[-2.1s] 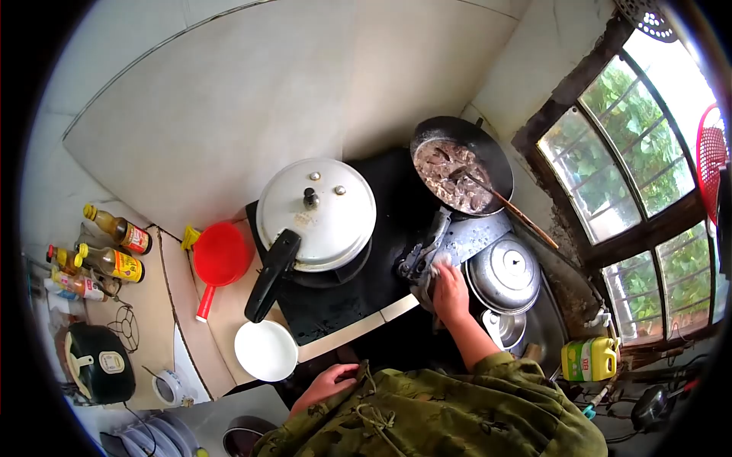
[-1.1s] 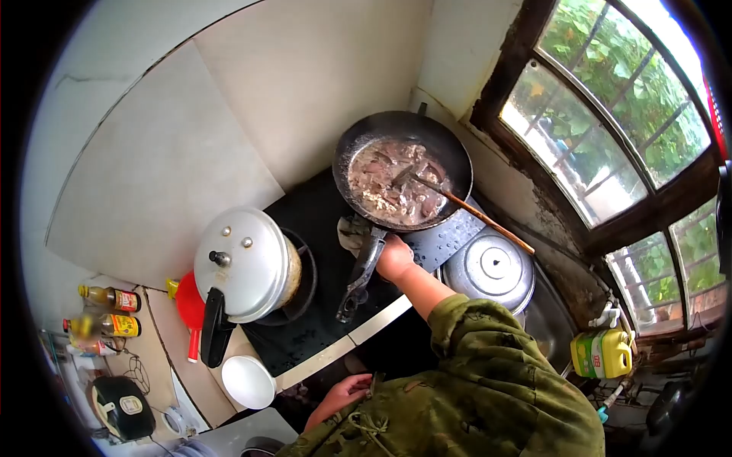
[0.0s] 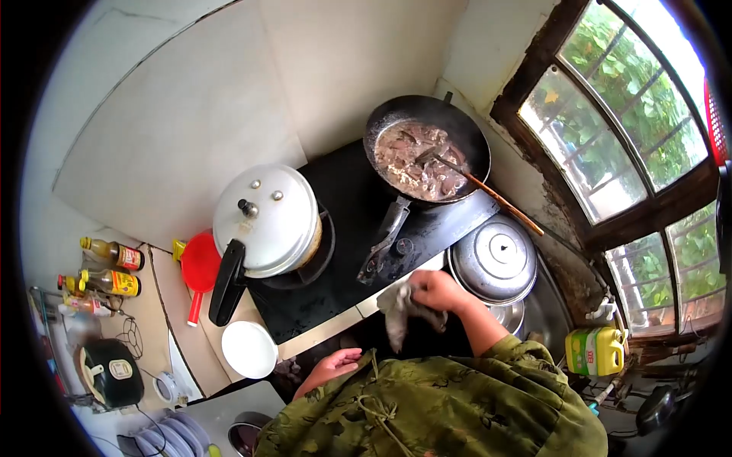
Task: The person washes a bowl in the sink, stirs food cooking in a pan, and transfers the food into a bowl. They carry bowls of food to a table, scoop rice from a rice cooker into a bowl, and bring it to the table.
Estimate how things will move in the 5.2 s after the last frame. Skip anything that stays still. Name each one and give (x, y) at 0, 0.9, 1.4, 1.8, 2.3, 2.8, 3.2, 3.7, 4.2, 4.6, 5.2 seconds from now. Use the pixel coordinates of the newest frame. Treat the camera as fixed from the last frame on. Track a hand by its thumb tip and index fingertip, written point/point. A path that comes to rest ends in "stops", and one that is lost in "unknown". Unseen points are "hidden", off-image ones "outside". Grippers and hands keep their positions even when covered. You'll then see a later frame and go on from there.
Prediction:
gray dishcloth: (400, 310) (407, 317) (444, 257) (473, 209) stops
black wok: (427, 150) (427, 150) (427, 149) (428, 150) (427, 152) (426, 289) (326, 421) (250, 435) (243, 428) (240, 422) (232, 421)
wooden-handled metal spatula: (479, 185) (479, 185) (479, 185) (479, 185) (483, 180) (498, 223) (369, 343) (307, 363) (295, 369) (296, 362) (291, 361)
cooked meat slices: (419, 160) (419, 160) (418, 159) (421, 161) (421, 163) (419, 282) (319, 415) (250, 423) (246, 414) (243, 407) (241, 397)
left hand: (356, 366)/(360, 350) (336, 366)/(342, 349) (395, 229)/(400, 234) (407, 215)/(411, 225) (416, 240)/(410, 241) (431, 412)/(426, 409) outside outside outside outside outside/(317, 456)
right hand: (418, 296)/(410, 289) (410, 304)/(405, 298) (462, 245)/(461, 235) (546, 195)/(524, 196) (526, 226)/(520, 203) (560, 306)/(560, 287) (462, 375)/(448, 366) (358, 396)/(335, 386) (351, 371)/(329, 364) (345, 358)/(323, 352) (346, 352)/(324, 346)

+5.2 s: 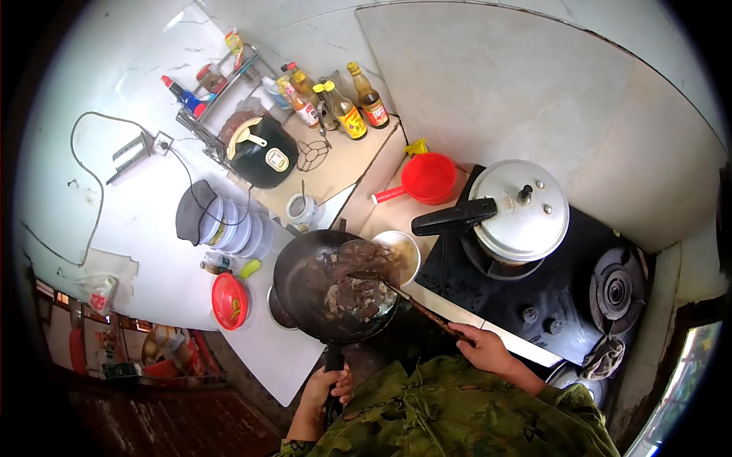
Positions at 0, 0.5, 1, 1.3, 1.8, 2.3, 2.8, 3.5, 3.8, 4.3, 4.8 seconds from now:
black wok: (335, 287) (335, 276) (340, 268) (341, 264) (342, 261) (346, 259) (341, 258) (340, 259) (343, 256) (347, 244) (353, 242)
wooden-handled metal spatula: (412, 302) (415, 300) (404, 315) (417, 310) (427, 289) (400, 318) (398, 292) (409, 271) (417, 275) (430, 275) (425, 269)
cooked meat slices: (360, 282) (360, 277) (366, 271) (366, 268) (369, 262) (371, 262) (380, 257) (383, 265) (391, 264) stops
left hand: (342, 373)/(345, 368) (344, 364)/(347, 360) (346, 358)/(348, 354) (348, 355)/(349, 352) (351, 354)/(351, 351) (353, 353)/(352, 350) (351, 353)/(352, 348) (348, 354)/(346, 349) (352, 352)/(351, 348) (356, 344)/(352, 339) (360, 342)/(353, 339)
right hand: (459, 343)/(454, 324) (462, 341)/(455, 322) (469, 335)/(450, 325) (478, 317)/(456, 314) (491, 307)/(470, 300) (458, 330)/(436, 325) (448, 311)/(427, 301) (447, 298)/(433, 282) (458, 305)/(447, 290) (478, 305)/(466, 291) (473, 289)/(460, 279)

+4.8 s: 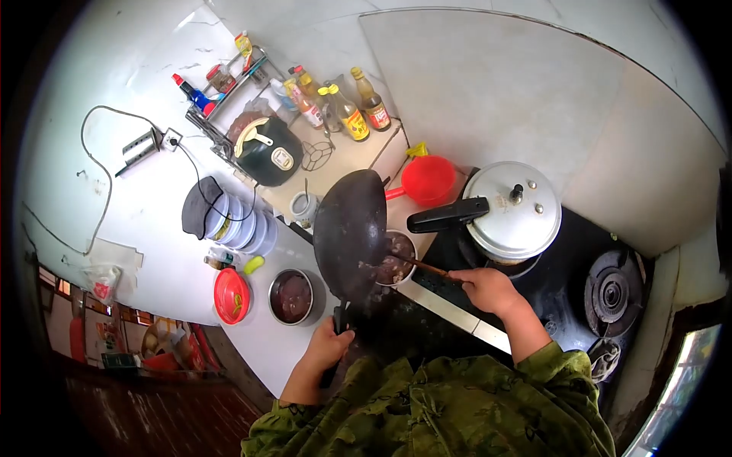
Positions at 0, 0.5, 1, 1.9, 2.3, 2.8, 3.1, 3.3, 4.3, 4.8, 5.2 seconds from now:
black wok: (350, 235) (352, 235) (300, 232) (635, 304) (633, 288) stops
wooden-handled metal spatula: (420, 265) (420, 266) (413, 256) (635, 346) stops
left hand: (354, 333)/(348, 329) (346, 333)/(342, 328) (292, 345)/(292, 336) (574, 375)/(573, 377) (581, 337)/(580, 355) (341, 279)/(352, 280) (360, 244)/(372, 247) (363, 238)/(375, 241) (372, 235)/(382, 241) (361, 241)/(371, 247) (344, 246)/(355, 246)
right hand: (465, 285)/(453, 275) (466, 291)/(455, 278) (418, 341)/(413, 321) (496, 441)/(494, 436) (485, 424)/(485, 420) (422, 320)/(416, 319) (411, 284)/(408, 282) (412, 282)/(409, 281) (402, 274)/(403, 271) stops

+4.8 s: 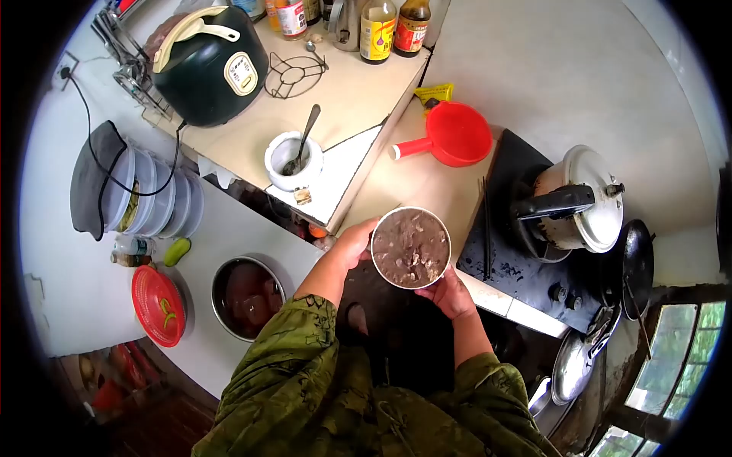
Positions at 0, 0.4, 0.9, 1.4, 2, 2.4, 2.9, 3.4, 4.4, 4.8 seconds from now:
gray dishcloth: (606, 323) (606, 323) (606, 323) (603, 328) (478, 319) (423, 274) (395, 336) (395, 353) (374, 281) (381, 281)
left hand: (379, 218)/(388, 225) (351, 226)/(358, 223) (353, 330)/(356, 327) (339, 353)/(335, 346) (346, 374)/(346, 367) (320, 412)/(320, 405) (311, 378)/(316, 371) (356, 350)/(369, 347) (350, 232)/(364, 225) (347, 214)/(377, 210)
right hand: (452, 265)/(432, 255) (448, 259)/(432, 252) (444, 296)/(439, 279) (604, 343)/(615, 337) (500, 328)/(504, 318) (437, 295)/(433, 284) (410, 361)/(406, 354) (447, 355)/(422, 357) (449, 258)/(435, 255) (459, 249)/(436, 243)

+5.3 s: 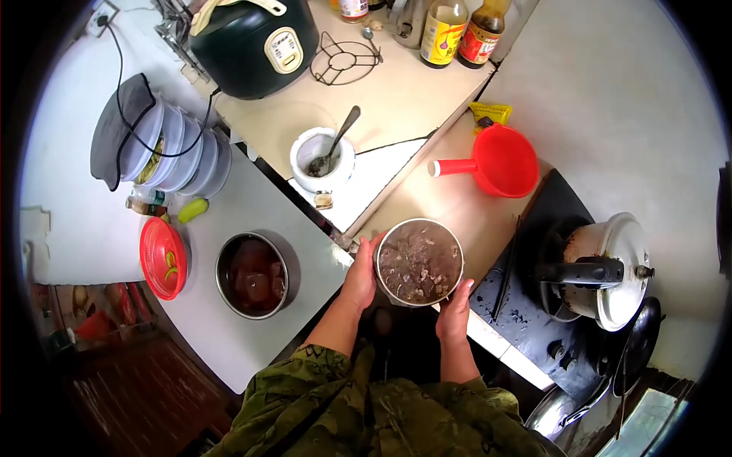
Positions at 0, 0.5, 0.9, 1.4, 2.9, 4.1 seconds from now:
large white bowl: (420, 263) (366, 292) (268, 347) (188, 391) (93, 286) (110, 231)
cooked meat slices: (420, 263) (366, 292) (268, 347) (188, 391) (93, 286) (110, 231)
left hand: (362, 237)/(390, 234) (305, 282)/(332, 270) (223, 346)/(240, 330) (169, 397)/(175, 385) (89, 291)/(90, 285) (103, 222)/(107, 220)
right hand: (472, 283)/(450, 271) (426, 300)/(405, 286) (308, 350)/(300, 334) (196, 384)/(199, 379) (93, 281)/(96, 281) (113, 241)/(117, 238)

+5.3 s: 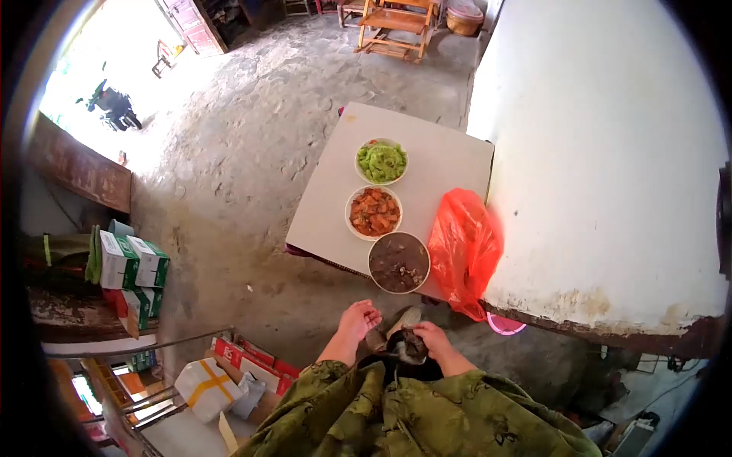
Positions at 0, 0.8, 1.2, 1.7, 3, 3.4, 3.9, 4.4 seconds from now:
gray dishcloth: (407, 345) (408, 319) (416, 316) (402, 316) (391, 272) (397, 253) (398, 238) (396, 271)
large white bowl: (399, 263) (399, 263) (399, 263) (399, 263) (400, 232) (403, 217) (405, 203) (405, 203)
cooked meat slices: (399, 263) (399, 263) (399, 263) (399, 263) (400, 232) (403, 217) (405, 203) (405, 203)
white bowl of orange-red food: (374, 213) (360, 208) (352, 205) stops
left hand: (366, 302)/(369, 301) (340, 227)/(342, 226) (369, 312)/(372, 309) (370, 311)/(373, 305) (374, 253)/(378, 247) (379, 237)/(384, 231) (381, 224)/(386, 217) (387, 267)/(394, 262)
right hand: (415, 329)/(412, 328) (415, 304)/(407, 303) (440, 312)/(432, 306) (432, 306)/(423, 299) (425, 258)/(422, 252) (429, 243)/(425, 236) (431, 229)/(428, 223) (397, 263)/(403, 260)

